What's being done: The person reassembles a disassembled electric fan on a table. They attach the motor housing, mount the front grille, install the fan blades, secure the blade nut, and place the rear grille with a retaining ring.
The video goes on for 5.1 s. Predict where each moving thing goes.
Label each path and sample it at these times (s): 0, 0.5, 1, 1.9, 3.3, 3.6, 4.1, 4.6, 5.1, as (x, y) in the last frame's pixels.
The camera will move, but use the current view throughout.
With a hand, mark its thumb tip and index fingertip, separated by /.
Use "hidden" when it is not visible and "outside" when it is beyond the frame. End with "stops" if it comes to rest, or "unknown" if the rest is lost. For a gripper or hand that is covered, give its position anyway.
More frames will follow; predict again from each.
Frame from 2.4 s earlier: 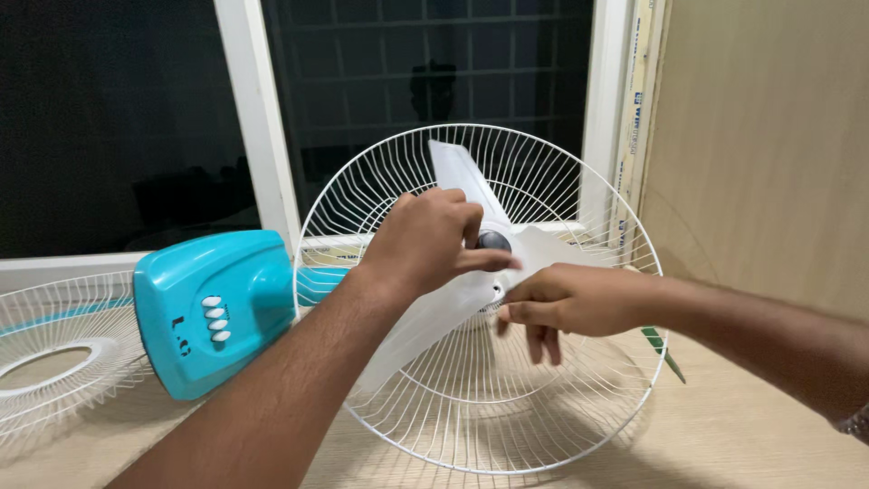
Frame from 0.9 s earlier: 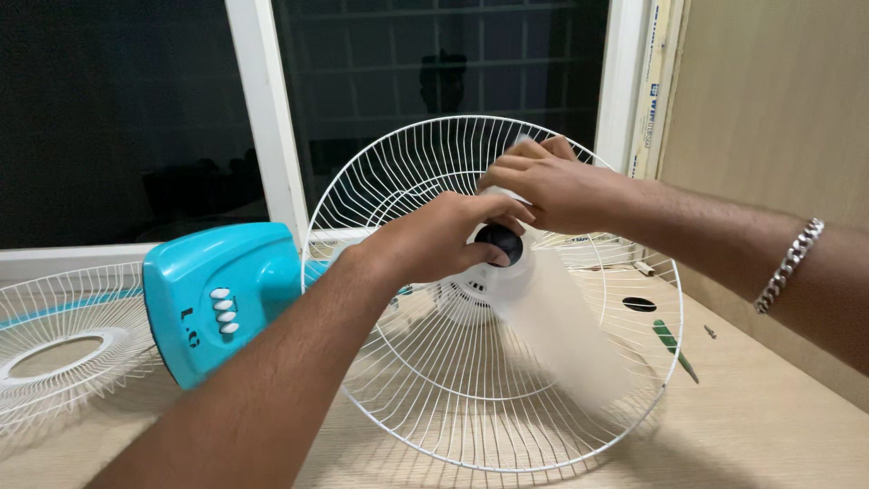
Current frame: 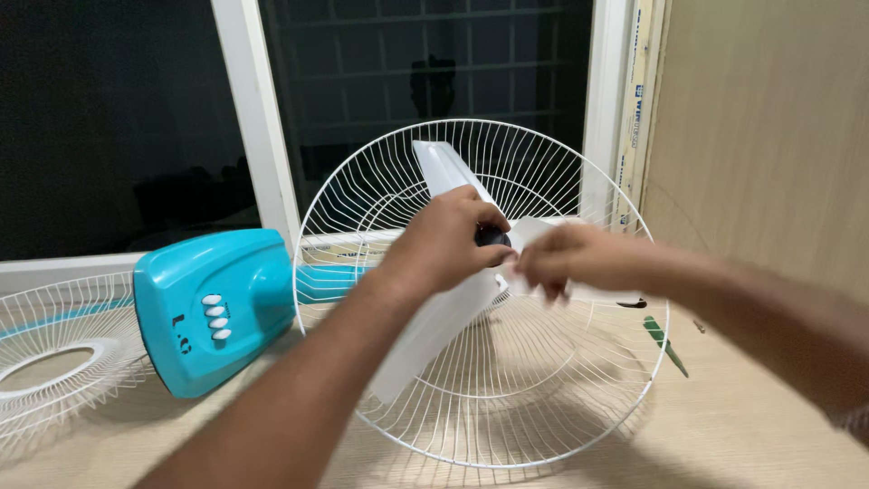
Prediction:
teal and white table fan: (380, 285) (380, 285) (380, 285) (380, 285) (380, 285) (380, 285) (380, 285) (398, 279) (379, 273)
white three-blade fan propeller: (486, 255) (492, 266) (499, 265) (484, 250) (481, 252) (481, 252) (481, 252) (491, 253) (447, 222)
loose white wire fan grille: (48, 368) (48, 368) (48, 368) (48, 368) (75, 30) (423, 26) (620, 18) (594, 21) (735, 16)
left hand: (509, 262)/(503, 230) (488, 263)/(515, 241) (489, 261)/(513, 241) (400, 156)/(402, 155) (58, 181)/(73, 174) (293, 175)/(329, 184) (435, 200)/(371, 139) (499, 277)/(542, 195) (485, 243)/(470, 166)
right hand: (520, 273)/(523, 286) (538, 230)/(534, 233) (550, 270)/(533, 299) (534, 283)/(503, 307) (590, 181)/(562, 200) (670, 102)/(626, 125) (715, 141)/(658, 144) (722, 134)/(677, 140) (806, 58)/(730, 58)

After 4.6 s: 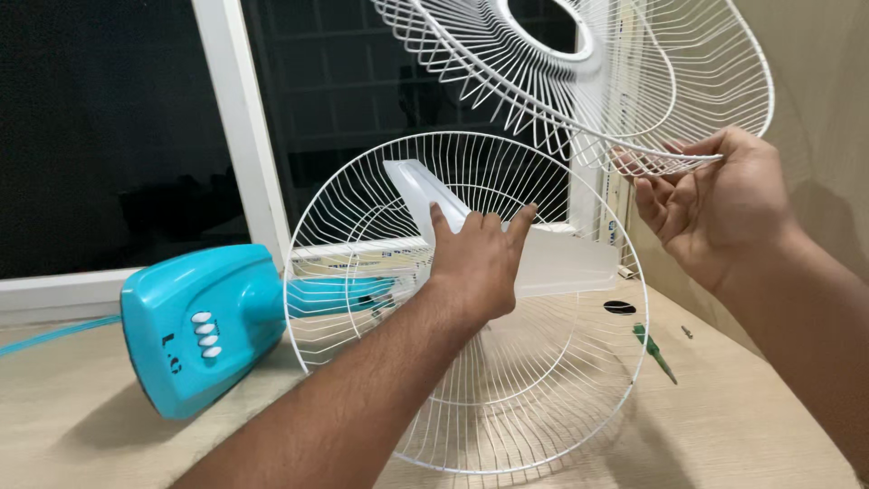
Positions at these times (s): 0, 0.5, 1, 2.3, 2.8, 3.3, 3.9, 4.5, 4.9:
teal and white table fan: (380, 293) (362, 288) (196, 211) (64, 254) (79, 251) stops
white three-blade fan propeller: (475, 265) (430, 235) (174, 131) outside outside stops
loose white wire fan grille: (563, 38) (695, 33) (643, 48) (425, 335) (437, 343) (436, 342) (430, 349) (413, 346) (413, 346)
teal plastic retaining ring: (61, 333) (61, 333) (61, 333) (61, 333) (61, 333) (61, 333) (240, 186) (336, 106) (408, 124)
left hand: (484, 289)/(525, 206) (469, 255)/(453, 179) (201, 98)/(121, 40) outside outside outside (111, 141)/(90, 114) (491, 201)/(485, 207) (527, 253)/(497, 236)
right hand: (696, 144)/(653, 150) (774, 69)/(702, 70) (712, 136)/(687, 122) (563, 348)/(541, 382) (588, 313)/(611, 362) (592, 304)/(615, 348) (579, 309)/(600, 341) (613, 202)/(549, 260) (547, 319)/(541, 300)

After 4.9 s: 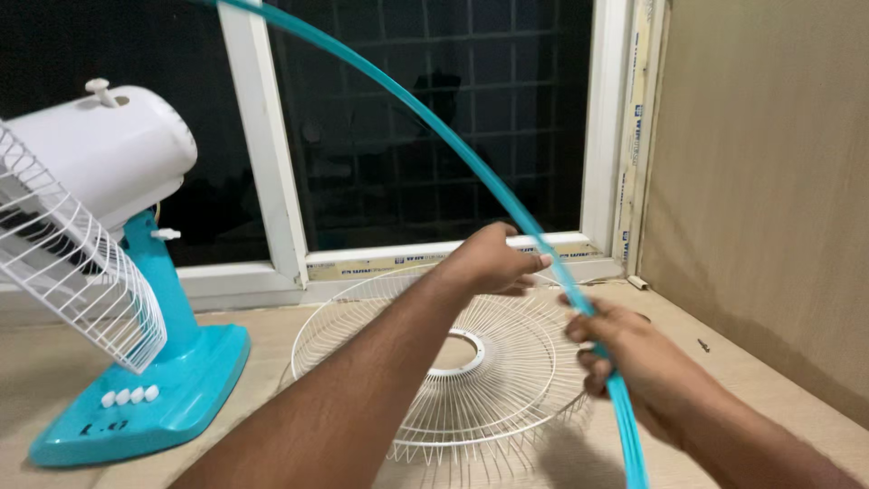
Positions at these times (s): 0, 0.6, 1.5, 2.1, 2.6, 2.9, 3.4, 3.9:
teal plastic retaining ring: (434, 125) (528, 233) (486, 232) (525, 211) (502, 194) (496, 207) (498, 226) (495, 243)
left hand: (553, 256)/(520, 239) (366, 324)/(377, 287) (376, 302)/(375, 317) (489, 387)/(481, 363) (461, 353)/(468, 362) (468, 362)/(468, 363) (449, 414)/(470, 370) (545, 172)/(557, 153)
right hand: (573, 323)/(565, 304) (694, 281)/(690, 286) (602, 282)/(610, 265) (555, 261)/(606, 244) (665, 262)/(680, 270) (717, 327)/(736, 324) (711, 339)/(731, 349) (670, 302)/(680, 308)

